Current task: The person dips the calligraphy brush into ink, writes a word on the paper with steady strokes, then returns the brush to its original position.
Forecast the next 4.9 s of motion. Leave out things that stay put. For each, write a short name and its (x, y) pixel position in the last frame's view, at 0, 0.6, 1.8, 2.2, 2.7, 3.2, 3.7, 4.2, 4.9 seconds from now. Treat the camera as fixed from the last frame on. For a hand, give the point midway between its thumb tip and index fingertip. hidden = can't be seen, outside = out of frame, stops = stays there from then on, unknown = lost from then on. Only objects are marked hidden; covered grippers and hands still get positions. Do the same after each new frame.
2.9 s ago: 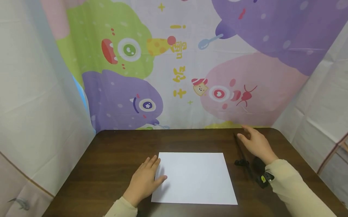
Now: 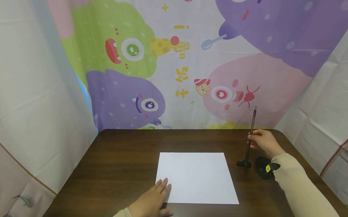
dark calligraphy brush: (250, 137) (272, 127) (287, 140) (289, 142) (289, 139) (289, 134) (288, 135) (272, 124) (240, 120)
right hand: (243, 134) (262, 127) (277, 139) (277, 139) (278, 134) (279, 132) (280, 131) (263, 123) (233, 120)

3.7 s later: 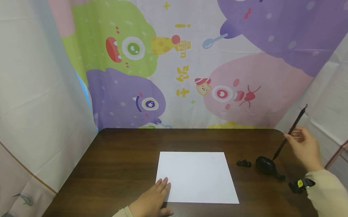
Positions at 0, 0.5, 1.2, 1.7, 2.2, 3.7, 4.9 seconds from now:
dark calligraphy brush: (289, 134) (273, 124) (241, 120) (221, 121) (202, 124) (177, 138) (175, 141)
right hand: (280, 131) (264, 122) (234, 119) (214, 122) (197, 124) (173, 135) (172, 139)

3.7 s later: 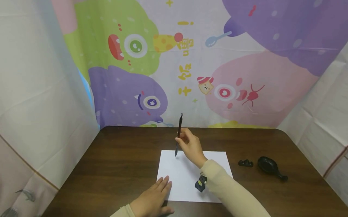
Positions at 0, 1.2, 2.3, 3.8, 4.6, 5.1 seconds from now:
dark calligraphy brush: (178, 137) (177, 140) (176, 144) (175, 149) (178, 140) (181, 135)
right hand: (175, 134) (174, 138) (173, 142) (171, 147) (175, 138) (178, 134)

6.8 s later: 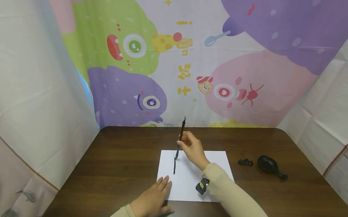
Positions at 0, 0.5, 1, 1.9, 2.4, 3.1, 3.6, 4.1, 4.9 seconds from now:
dark calligraphy brush: (181, 139) (181, 141) (182, 142) (185, 145) (186, 147) (187, 145) (187, 145) (187, 144) (188, 142)
right hand: (176, 138) (177, 139) (178, 140) (180, 144) (181, 145) (183, 143) (182, 142) (182, 141) (183, 138)

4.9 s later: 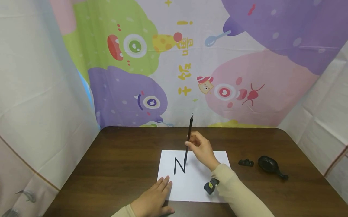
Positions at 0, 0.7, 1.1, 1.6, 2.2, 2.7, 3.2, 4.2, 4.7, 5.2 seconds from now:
dark calligraphy brush: (188, 142) (188, 138) (188, 136) (189, 134) (193, 138) (192, 140) (192, 142) (193, 145) stops
right hand: (184, 138) (184, 136) (183, 134) (185, 133) (188, 136) (188, 138) (188, 140) (188, 143) stops

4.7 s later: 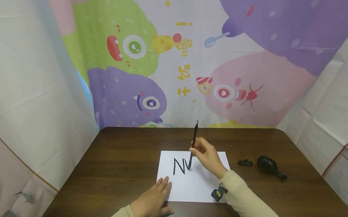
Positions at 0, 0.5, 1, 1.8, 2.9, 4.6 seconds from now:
dark calligraphy brush: (193, 146) (194, 147) (194, 147) (195, 146) (196, 142) (199, 138)
right hand: (188, 145) (189, 145) (189, 145) (190, 143) (191, 140) (195, 136)

